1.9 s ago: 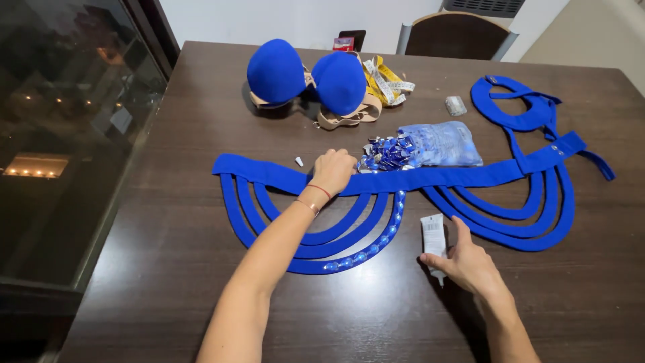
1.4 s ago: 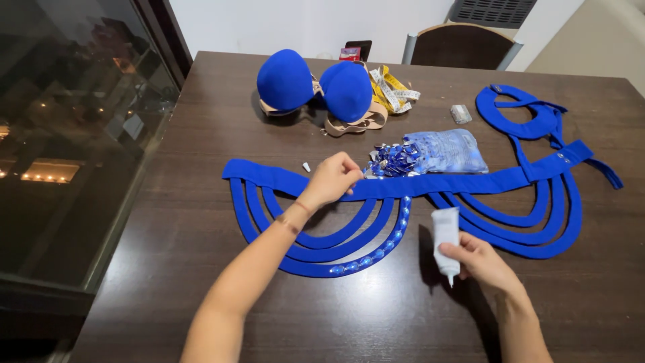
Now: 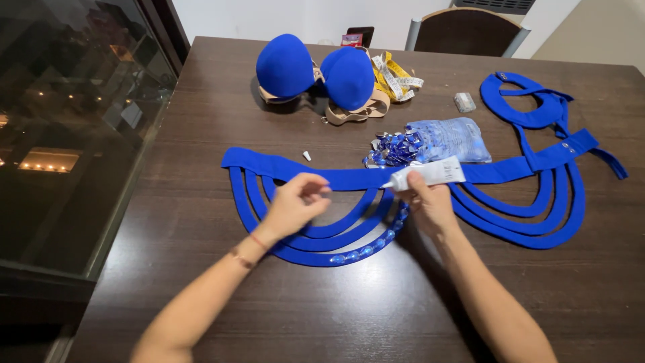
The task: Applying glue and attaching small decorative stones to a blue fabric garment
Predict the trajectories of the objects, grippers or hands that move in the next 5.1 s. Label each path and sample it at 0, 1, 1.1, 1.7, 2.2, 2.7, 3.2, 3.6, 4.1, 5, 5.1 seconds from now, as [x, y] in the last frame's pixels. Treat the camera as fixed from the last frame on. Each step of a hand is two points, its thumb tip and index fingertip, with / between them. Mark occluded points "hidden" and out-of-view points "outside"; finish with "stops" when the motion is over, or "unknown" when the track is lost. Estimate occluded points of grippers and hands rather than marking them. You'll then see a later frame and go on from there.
white glue tube: [427, 174] [450, 155] [450, 155] [429, 205] [424, 209] [426, 208] [428, 209] [427, 213] [436, 208] [454, 201] [456, 212]
blue fabric belt with looped straps: [415, 176] [429, 162] stops
small blue decorative stone: hidden hidden hidden [367, 192] [369, 193] [368, 192] [367, 192] [366, 192] [362, 192] [343, 235] [341, 239]
left hand: [330, 201]/[326, 181] [309, 182]/[298, 166] [326, 181]/[310, 162] [369, 200]/[354, 172] [371, 202]/[356, 171] [370, 202]/[355, 172] [368, 201]/[354, 171] [367, 200]/[353, 171] [364, 197]/[349, 169] [351, 239]/[351, 208] [343, 244]/[348, 218]
right hand: [411, 171]/[407, 170] [433, 149]/[434, 147] [435, 149]/[432, 150] [387, 198]/[400, 193] [378, 199]/[393, 197] [386, 195]/[401, 195] [389, 194]/[402, 196] [386, 201]/[399, 203] [391, 197]/[398, 204] [445, 204]/[446, 195] [447, 213]/[451, 205]

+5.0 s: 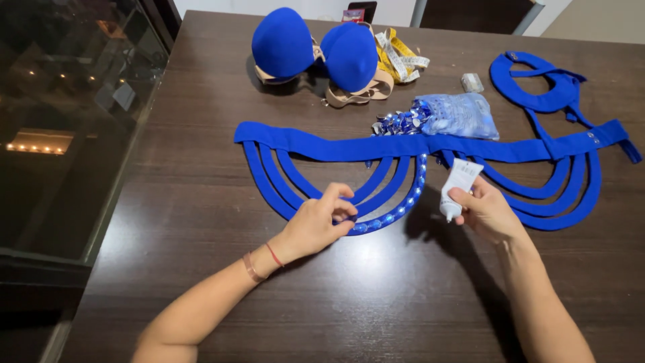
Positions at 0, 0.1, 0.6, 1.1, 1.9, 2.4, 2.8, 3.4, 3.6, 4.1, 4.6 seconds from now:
white glue tube: [459, 188] [459, 199] [456, 210] [452, 213] stops
left hand: [351, 227]/[351, 195] [342, 232]/[348, 205] [342, 233]/[348, 210] [343, 233]/[347, 210] [336, 233]/[332, 228] [336, 229]/[335, 231] [340, 232]/[334, 231] [341, 232]/[334, 229] [342, 232]/[335, 229] [346, 237]/[339, 238] [353, 241]/[354, 230]
right hand: [449, 191]/[450, 181] [450, 200]/[454, 192] [445, 213]/[461, 196] [445, 220]/[472, 197] [353, 256]/[346, 232] [348, 273]/[343, 251] [345, 264]/[344, 229] [349, 266]/[351, 227] [357, 262]/[362, 226] [367, 257]/[372, 225] [378, 249]/[384, 221]

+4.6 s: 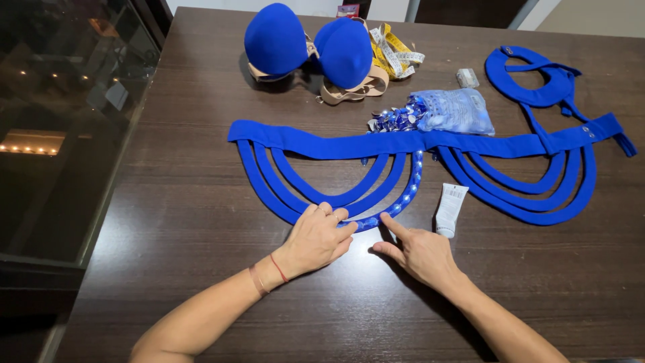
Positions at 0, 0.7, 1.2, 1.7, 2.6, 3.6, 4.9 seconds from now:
white glue tube: [450, 209] [450, 209] [450, 209] [450, 209] [450, 209] [450, 209] [451, 185]
small blue decorative stone: hidden hidden hidden hidden hidden [368, 188] [371, 204]
left hand: [352, 238]/[353, 228] [352, 238]/[348, 228] [343, 231]/[333, 233] [346, 234]/[332, 235] [335, 212]/[336, 204] [367, 190]/[366, 186] [373, 210]/[374, 196]
right hand: [377, 246]/[382, 218] [391, 226]/[407, 201] [398, 213]/[413, 191] [403, 185]/[418, 170] [397, 128]/[396, 116] [371, 196]/[378, 178] [428, 191]/[430, 177]

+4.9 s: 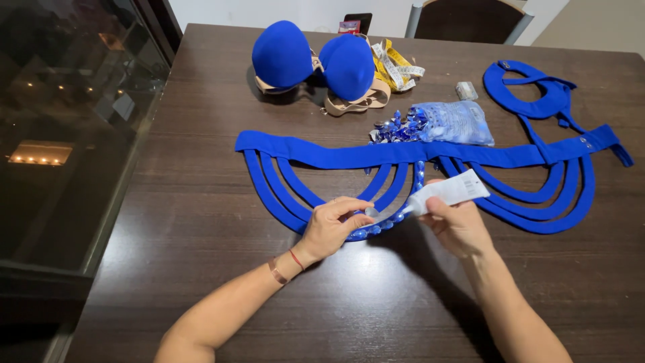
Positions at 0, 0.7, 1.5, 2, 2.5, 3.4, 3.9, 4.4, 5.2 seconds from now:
white glue tube: [446, 193] [429, 231] [430, 231] [432, 231] [436, 232] [424, 217] [450, 224] stops
left hand: [373, 218]/[373, 204] [372, 222]/[374, 209] [372, 223]/[373, 209] [370, 222]/[372, 209] [370, 220]/[371, 206] [333, 226]/[329, 219] [317, 231]/[325, 236] [324, 229]/[328, 238] [325, 233]/[326, 235]
right hand: [426, 199]/[428, 186] [391, 221]/[407, 218] [393, 220]/[410, 218] [394, 219]/[409, 220] [399, 220]/[414, 222] [420, 223]/[422, 195] [448, 228]/[446, 202] [446, 228]/[453, 203] [375, 261]/[366, 238]

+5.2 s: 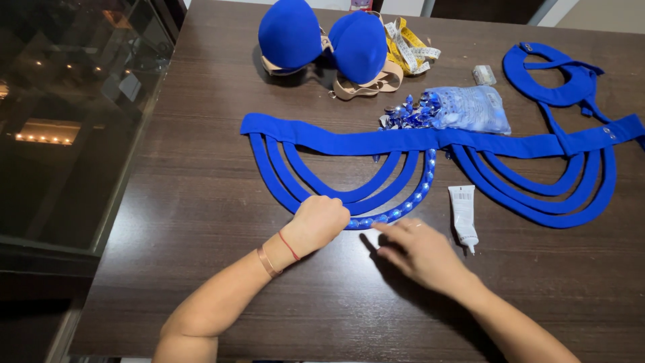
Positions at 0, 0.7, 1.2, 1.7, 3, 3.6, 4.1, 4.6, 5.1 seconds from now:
left hand: [332, 221]/[333, 223] [333, 227]/[329, 220] [335, 226]/[329, 222] [335, 228]/[333, 218] [337, 228]/[335, 227] [346, 235]/[348, 228] [348, 230]/[341, 225] [335, 222]/[322, 227] [338, 227]/[324, 231]
right hand: [382, 251]/[374, 228] [346, 259]/[341, 229] [342, 263]/[341, 228] [343, 270]/[342, 232] [345, 266]/[353, 225] [358, 262]/[367, 223] [369, 256]/[380, 220] [381, 243]/[393, 215] [394, 227]/[408, 205]

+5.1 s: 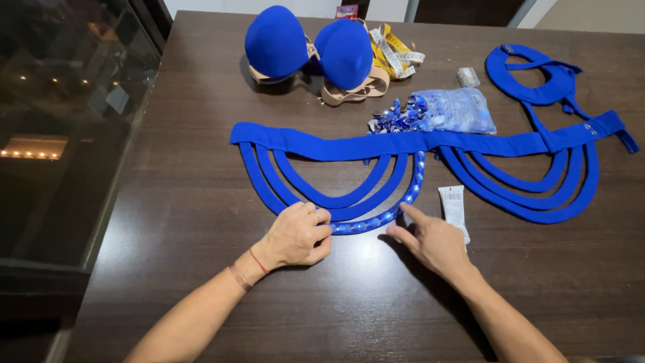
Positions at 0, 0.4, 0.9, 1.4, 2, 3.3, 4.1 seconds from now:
white glue tube: [453, 210] [453, 210] [453, 210] [453, 210] [453, 210] [493, 176] [482, 183]
left hand: [333, 234]/[319, 238] [333, 234]/[318, 238] [335, 235]/[320, 237] [336, 236]/[320, 237] [337, 212]/[326, 213] [384, 115]/[381, 116] [385, 130]/[383, 132]
right hand: [388, 231]/[401, 208] [400, 214]/[411, 197] [423, 190]/[419, 181] [429, 173]/[421, 169] [435, 193]/[459, 171] [465, 196]/[463, 184] [444, 194]/[446, 190]

